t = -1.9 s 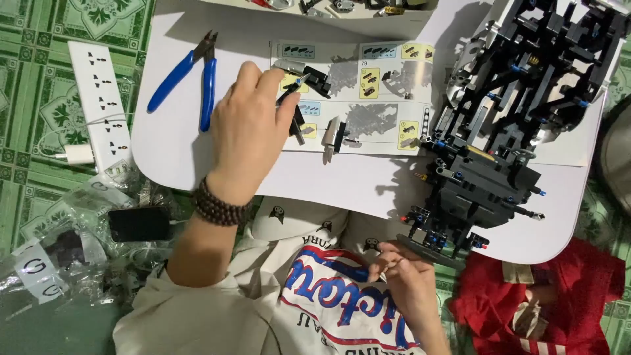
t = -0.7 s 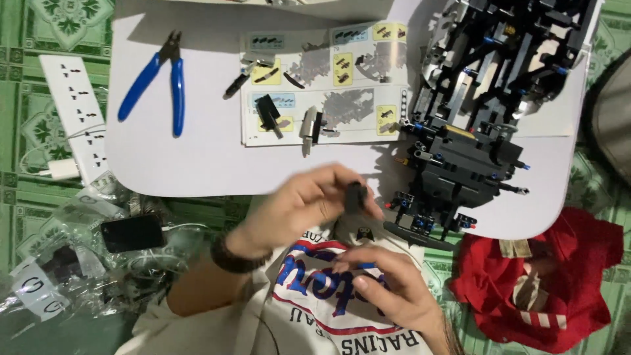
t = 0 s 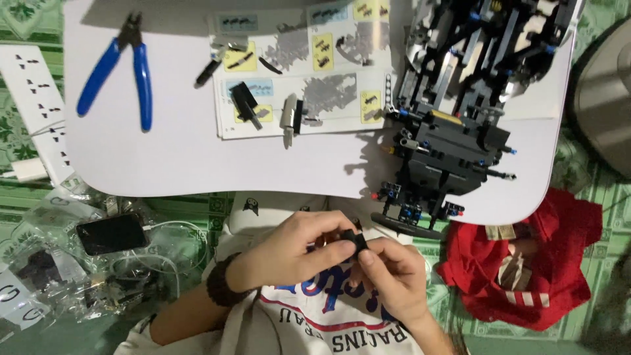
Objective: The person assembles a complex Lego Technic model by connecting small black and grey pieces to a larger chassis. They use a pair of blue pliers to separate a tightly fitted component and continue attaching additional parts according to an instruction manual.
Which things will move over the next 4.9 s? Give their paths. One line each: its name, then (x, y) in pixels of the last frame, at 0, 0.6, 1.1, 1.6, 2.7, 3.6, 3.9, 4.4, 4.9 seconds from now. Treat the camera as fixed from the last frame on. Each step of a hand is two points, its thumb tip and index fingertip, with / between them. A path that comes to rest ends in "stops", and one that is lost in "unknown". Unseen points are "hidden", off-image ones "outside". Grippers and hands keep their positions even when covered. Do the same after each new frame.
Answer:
black curved Lego piece: (354, 243) (345, 206) (359, 211) (361, 206) (357, 205) (357, 208) (356, 208) (363, 208) (365, 208)
left hand: (348, 249)/(352, 244) (333, 204)/(352, 200) (354, 215)/(364, 198) (356, 206)/(367, 192) (354, 198)/(359, 189) (354, 201)/(356, 197) (354, 200)/(358, 195) (359, 199)/(361, 197) (359, 197)/(367, 195)
right hand: (364, 256)/(356, 262) (391, 233)/(364, 244) (409, 220)/(392, 216) (399, 219)/(388, 226) (382, 221)/(372, 220) (377, 220)/(371, 217) (374, 220)/(366, 217) (375, 221)/(367, 217) (379, 222)/(371, 223)

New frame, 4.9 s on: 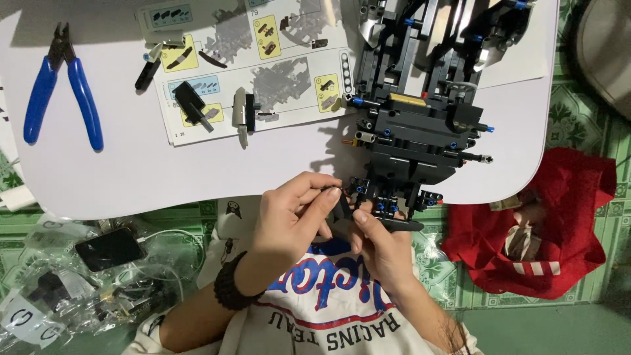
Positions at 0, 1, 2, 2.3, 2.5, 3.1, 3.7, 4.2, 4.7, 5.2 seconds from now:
black curved Lego piece: (339, 202) (340, 198) (338, 182) stops
grey and black Lego piece: (245, 114) (245, 114) (245, 114) (263, 122) (268, 147) (316, 209) (364, 230) (359, 231) (346, 239) (352, 238)
left hand: (330, 192)/(341, 187) (333, 199)/(342, 175) (251, 127)/(229, 94) (261, 141)/(258, 122) (266, 158)/(268, 159) (304, 217)/(304, 203) (344, 246)/(337, 248) (335, 243)/(335, 248) (327, 238)/(328, 246) (329, 248)/(329, 250)
right hand: (362, 212)/(355, 213) (369, 210)/(359, 213) (376, 213)/(364, 207) (377, 217)/(365, 206) (379, 221)/(371, 245) (341, 262)/(327, 239) (368, 243)/(368, 235) (369, 242)/(369, 237) (358, 257)/(369, 234) (365, 254)/(377, 226)

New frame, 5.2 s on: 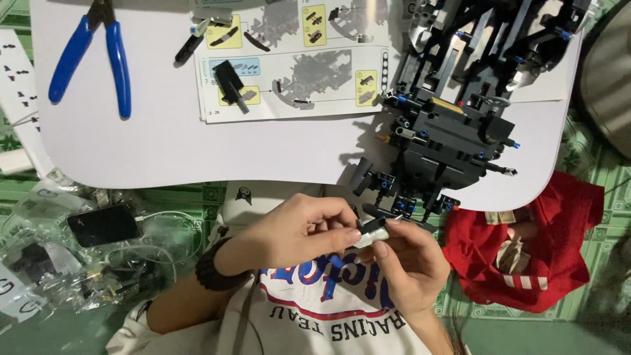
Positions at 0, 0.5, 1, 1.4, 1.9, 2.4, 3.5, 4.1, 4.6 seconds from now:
black curved Lego piece: (361, 176) (361, 176) (361, 176) (361, 176) (361, 176) (361, 176) (363, 178) (368, 179) (372, 182)
grey and black Lego piece: (371, 232) (365, 228) (367, 230) (370, 226) (371, 221) (374, 219) (381, 213) (378, 215) (385, 216)
left hand: (351, 239)/(349, 241) (355, 221)/(354, 229) (359, 218)/(357, 225) (349, 232)/(351, 226) (353, 231)/(355, 225) (357, 232)/(351, 232) (352, 195)/(350, 200) (356, 196)/(356, 202) (360, 201)/(361, 207)
right hand: (378, 250)/(392, 224) (370, 242)/(383, 231) (360, 250)/(380, 228) (380, 238)/(361, 230) (380, 237)/(361, 227) (382, 237)/(362, 239) (384, 231)/(368, 243) (382, 232)/(368, 252) (389, 234)/(372, 240)

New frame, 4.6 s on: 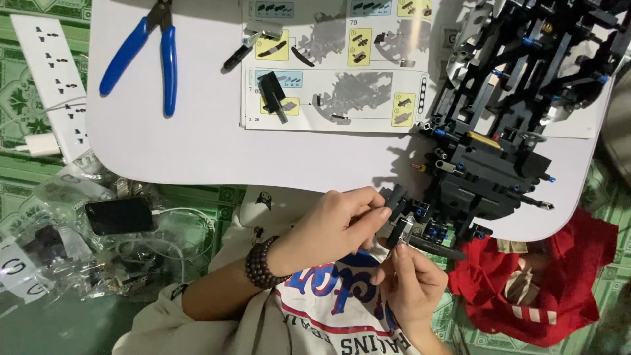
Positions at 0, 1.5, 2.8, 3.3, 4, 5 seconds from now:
grey and black Lego piece: (400, 232) (404, 237) (373, 230) (371, 227) (369, 222) (374, 220)
left hand: (383, 217)/(383, 223) (394, 221)/(392, 227) (373, 227)/(395, 213) (377, 210)/(380, 218) (392, 227)/(385, 231) (404, 223)/(394, 230)
right hand: (404, 250)/(386, 255) (407, 252)/(398, 282) (367, 271)/(367, 255) (433, 239)/(393, 231) (425, 237)/(396, 234) (419, 236)/(394, 231)

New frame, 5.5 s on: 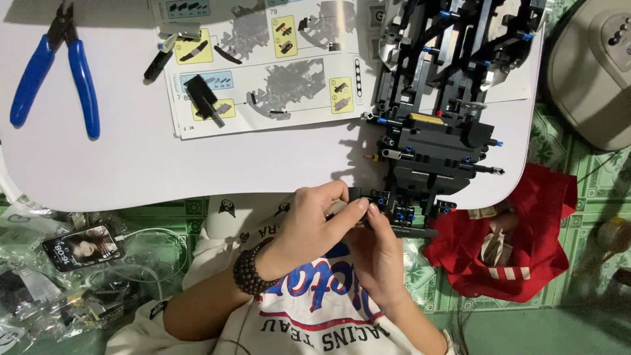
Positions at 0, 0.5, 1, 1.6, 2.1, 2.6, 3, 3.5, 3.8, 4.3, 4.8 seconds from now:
black Lego Technic chassis: (442, 110) (442, 110) (442, 110) (442, 110) (442, 110) (442, 110) (442, 110) (442, 110) (442, 110) (467, 103) (442, 105)
black curved Lego piece: (358, 195) (357, 195) (352, 196) (331, 198) (327, 181) (313, 168) stops
small black Lego connector: hidden hidden hidden (376, 212) (376, 212) hidden hidden hidden hidden hidden (339, 207)
left hand: (362, 206)/(341, 219) (361, 205)/(341, 218) (358, 207)/(342, 220) (325, 197)/(327, 214) (326, 190)/(325, 193) (377, 222)/(366, 188) (368, 216)/(369, 201) (367, 204)/(365, 203) (363, 206)/(361, 201) (339, 205)/(347, 193) (338, 220)/(341, 197)
right hand: (373, 210)/(359, 210) (372, 210)/(368, 211) (371, 209)/(373, 218) (386, 209)/(374, 207) (381, 213)/(367, 216) (424, 279)/(437, 271) (386, 219)/(378, 195) (383, 206)/(368, 195) (377, 206)/(371, 198) (402, 185)/(396, 184) (365, 242)/(372, 216)

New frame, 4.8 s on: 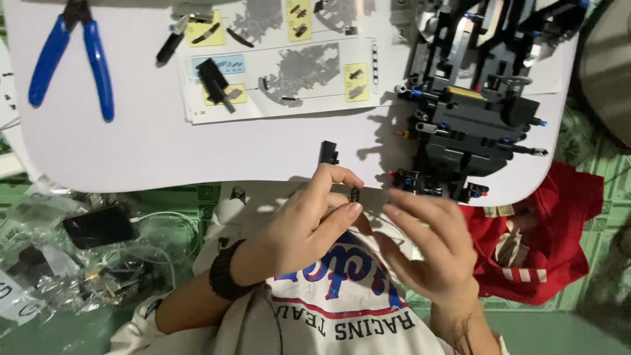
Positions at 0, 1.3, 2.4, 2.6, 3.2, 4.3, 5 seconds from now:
black curved Lego piece: (328, 154) (336, 196) (347, 226) (347, 225) (335, 210) (314, 139) (314, 139)
black Lego piece with grey tip: (214, 83) (214, 83) (214, 83) (214, 83) (214, 83) (214, 83) (320, 197)
small black Lego connector: (355, 195) (363, 212) hidden hidden hidden hidden hidden
left hand: (353, 209)/(357, 185) (335, 214)/(339, 167) (332, 237)/(323, 235) (330, 234)/(324, 233) (324, 224)/(308, 222) (222, 83)/(197, 44) (311, 201)/(313, 186)
right hand: (379, 234)/(388, 207) (356, 228)/(366, 202) (349, 241)/(359, 229) (349, 237)/(358, 227) (341, 223)/(345, 220) (320, 240)/(312, 234) (331, 221)/(324, 222)

